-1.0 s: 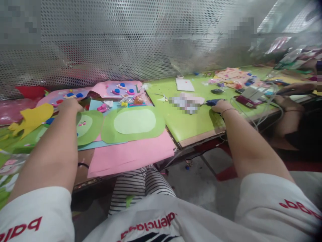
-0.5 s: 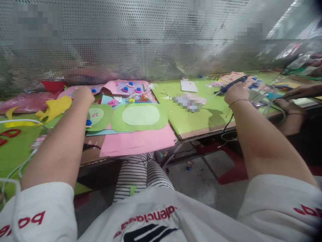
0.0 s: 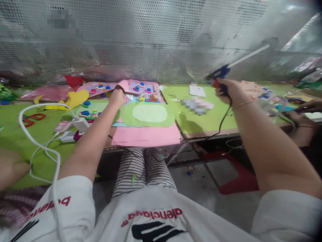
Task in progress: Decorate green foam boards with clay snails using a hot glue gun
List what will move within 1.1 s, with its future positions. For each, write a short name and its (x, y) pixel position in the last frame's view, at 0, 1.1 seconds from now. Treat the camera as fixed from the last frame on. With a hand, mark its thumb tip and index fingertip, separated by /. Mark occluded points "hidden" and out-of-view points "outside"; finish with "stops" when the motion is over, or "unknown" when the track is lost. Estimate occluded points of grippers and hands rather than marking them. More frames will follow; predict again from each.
blue hot glue gun: (220, 74) (163, 88)
left hand: (124, 98)/(123, 98) (139, 117)/(139, 110)
right hand: (212, 81)/(205, 85) (165, 97)/(164, 94)

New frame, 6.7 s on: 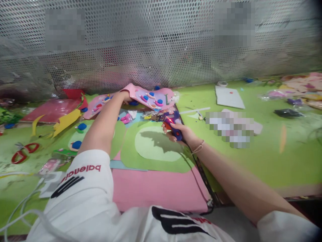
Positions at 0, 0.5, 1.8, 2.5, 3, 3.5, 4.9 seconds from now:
blue hot glue gun: (172, 120) (172, 122) (175, 125) (174, 128) (169, 130) (167, 135) (173, 130)
blue clay snail shell: hidden hidden hidden (143, 144) (139, 142) (138, 139) (135, 139)
right hand: (171, 124)/(166, 126) (171, 125)/(165, 126) (172, 129)/(170, 129) (167, 135)/(168, 133) (164, 139)/(165, 139) (158, 145)/(163, 145) (164, 138)/(171, 140)

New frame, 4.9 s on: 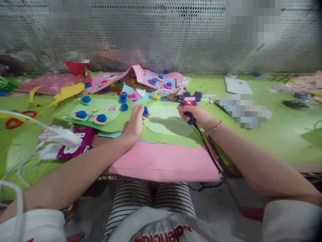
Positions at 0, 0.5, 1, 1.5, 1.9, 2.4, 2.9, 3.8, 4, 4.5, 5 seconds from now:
blue hot glue gun: (189, 101) (187, 103) (182, 108) (182, 107) (183, 105) stops
left hand: (141, 105)/(145, 112) (149, 110)/(150, 112) (146, 111)/(146, 111) (146, 111)/(145, 111) (142, 110)/(142, 109) (143, 110)/(142, 111) (144, 109)/(143, 110) (144, 107)/(143, 109) (144, 107)/(143, 109) (147, 108)/(147, 110) (147, 109)/(147, 111)
right hand: (177, 110)/(184, 113) (175, 109)/(177, 109) (171, 116)/(173, 116) (171, 116)/(174, 117) (172, 114)/(175, 114) stops

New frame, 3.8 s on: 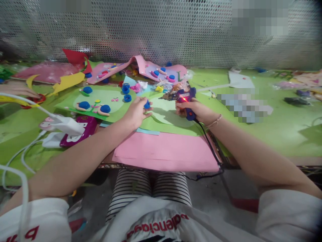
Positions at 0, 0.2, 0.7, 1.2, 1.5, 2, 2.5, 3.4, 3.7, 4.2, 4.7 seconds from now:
blue hot glue gun: (186, 98) (186, 98) (186, 98) (187, 96) (187, 96) (178, 112) (176, 114) stops
blue clay snail shell: (147, 105) (147, 105) (150, 105) (150, 106) (150, 105) (146, 114) hidden hidden hidden hidden hidden
left hand: (147, 99)/(146, 100) (147, 98)/(146, 100) (150, 99)/(150, 102) (150, 100)/(150, 102) (150, 100)/(150, 102) (146, 114)/(149, 114) unknown
right hand: (176, 106)/(179, 107) (176, 105)/(179, 106) (176, 105)/(178, 105) (176, 105)/(178, 106) (176, 106)/(179, 106) (177, 124)/(181, 125) (173, 126)/(174, 126) (174, 127)/(175, 126) (172, 127)/(171, 126) (171, 126)/(174, 125) (172, 126)/(175, 125)

